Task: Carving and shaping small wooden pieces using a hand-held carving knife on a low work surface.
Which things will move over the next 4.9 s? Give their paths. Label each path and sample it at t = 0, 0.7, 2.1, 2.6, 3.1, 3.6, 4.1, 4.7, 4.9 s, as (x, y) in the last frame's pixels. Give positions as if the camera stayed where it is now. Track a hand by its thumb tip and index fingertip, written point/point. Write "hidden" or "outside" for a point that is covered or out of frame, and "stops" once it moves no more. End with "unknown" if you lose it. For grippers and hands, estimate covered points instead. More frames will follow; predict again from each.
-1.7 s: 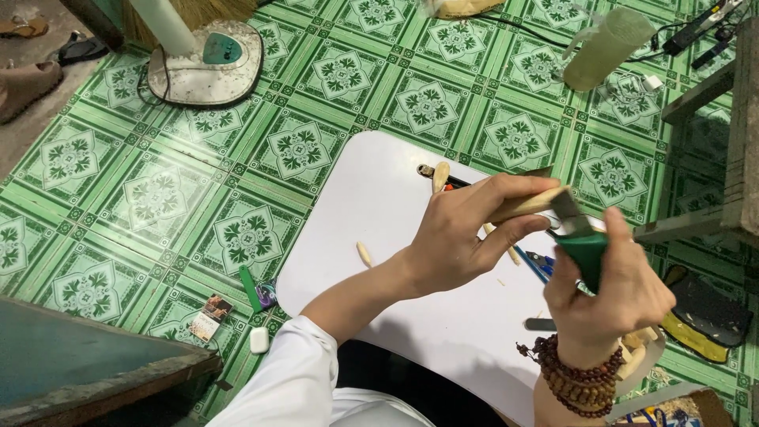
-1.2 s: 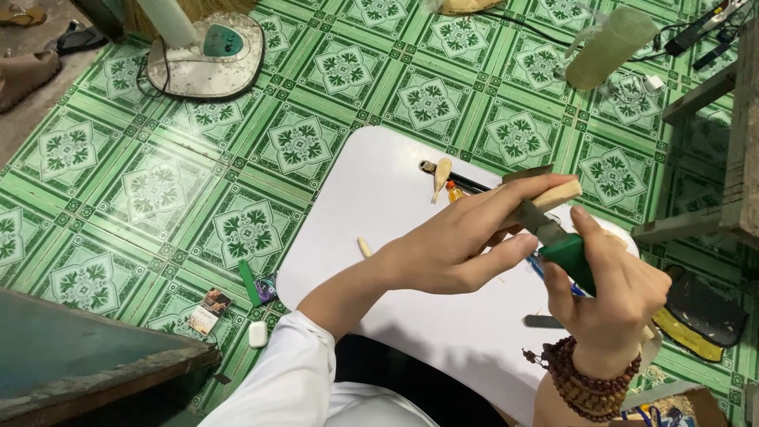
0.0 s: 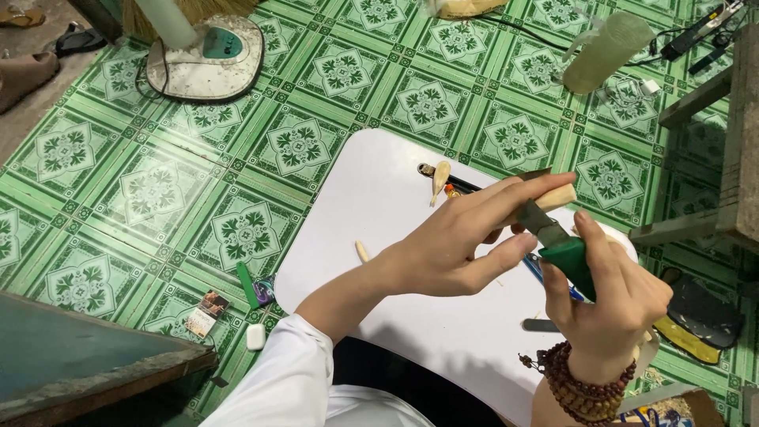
green-handled carving knife: (561, 248) (621, 251) (563, 258) (567, 257) (567, 258) (611, 257) (570, 266) (567, 268) (567, 261)
long pale wooden carving piece: (537, 205) (527, 200) (523, 206) (540, 217) (536, 217) (519, 216) (527, 227) (532, 235) (523, 230)
left hand: (533, 239)/(566, 178) (527, 217)/(553, 178) (520, 223)/(557, 177) (539, 245)/(570, 197) (539, 245)/(551, 203) (529, 230)/(536, 198) (522, 235)/(565, 212) (540, 269)/(563, 224) (544, 258)/(558, 218)
right hand: (552, 263)/(582, 214) (599, 262)/(645, 217) (548, 266)/(580, 224) (555, 271)/(587, 225) (554, 272)/(590, 223) (593, 271)/(625, 223) (560, 280)/(576, 232) (553, 282)/(581, 232) (550, 275)/(591, 225)

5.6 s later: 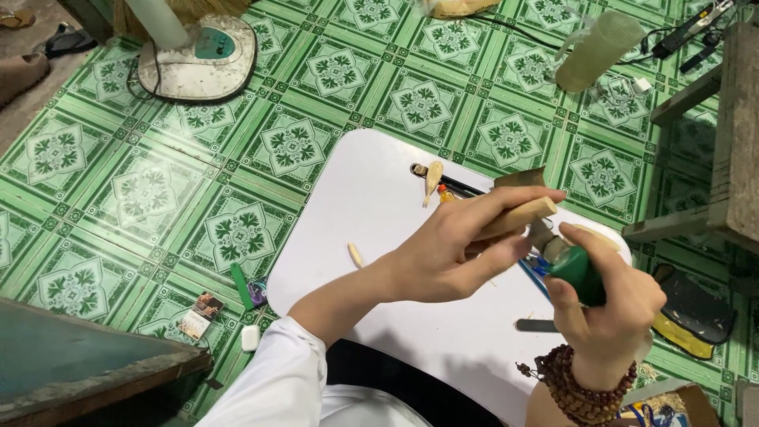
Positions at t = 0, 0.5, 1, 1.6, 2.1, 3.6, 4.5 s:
green-handled carving knife: (567, 260) (559, 263) (582, 254) (553, 257) (569, 246) (541, 239) (637, 233)
long pale wooden carving piece: (516, 219) (528, 227) (537, 220) (537, 213) (522, 208) (525, 185) (510, 200)
left hand: (527, 243)/(554, 196) (533, 264)/(560, 208) (524, 248)/(558, 191) (522, 247)/(552, 181) (527, 224)/(545, 187) (519, 225)/(543, 153) (528, 217)/(532, 197)
right hand: (556, 282)/(570, 230) (544, 277)/(561, 238) (564, 273)/(588, 233) (537, 272)/(565, 234) (551, 259)/(592, 222) (527, 248)/(545, 218) (608, 241)/(654, 209)

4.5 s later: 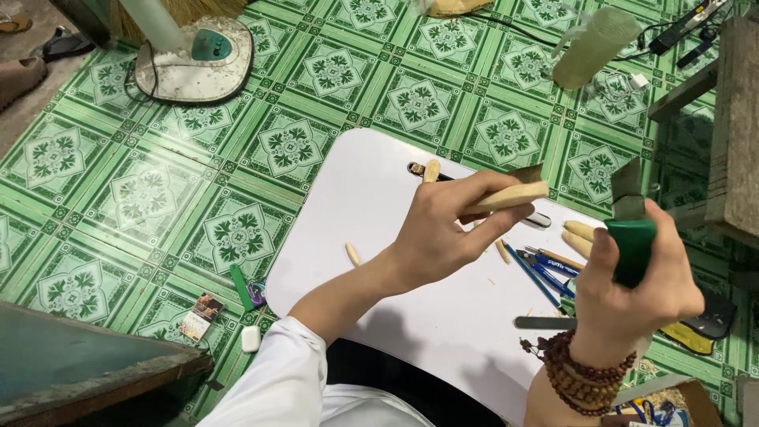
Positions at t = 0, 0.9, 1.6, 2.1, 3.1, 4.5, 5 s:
green-handled carving knife: (631, 229) (662, 274) (654, 274) (699, 281) (550, 259) (577, 251) (541, 254)
long pale wooden carving piece: (504, 198) (563, 251) (562, 254) (583, 237) (536, 215) (524, 217) (524, 206)
left hand: (522, 214)/(526, 194) (527, 249)/(543, 239) (525, 228)/(533, 239) (528, 225)/(503, 215) (516, 258)/(556, 193) (526, 272)/(553, 194) (518, 249)/(552, 180)
right hand: (602, 237)/(647, 205) (602, 248)/(596, 251) (597, 247)/(593, 254) (638, 250)/(640, 262) (538, 276)/(552, 244) (557, 266)/(589, 223) (525, 265)/(556, 223)

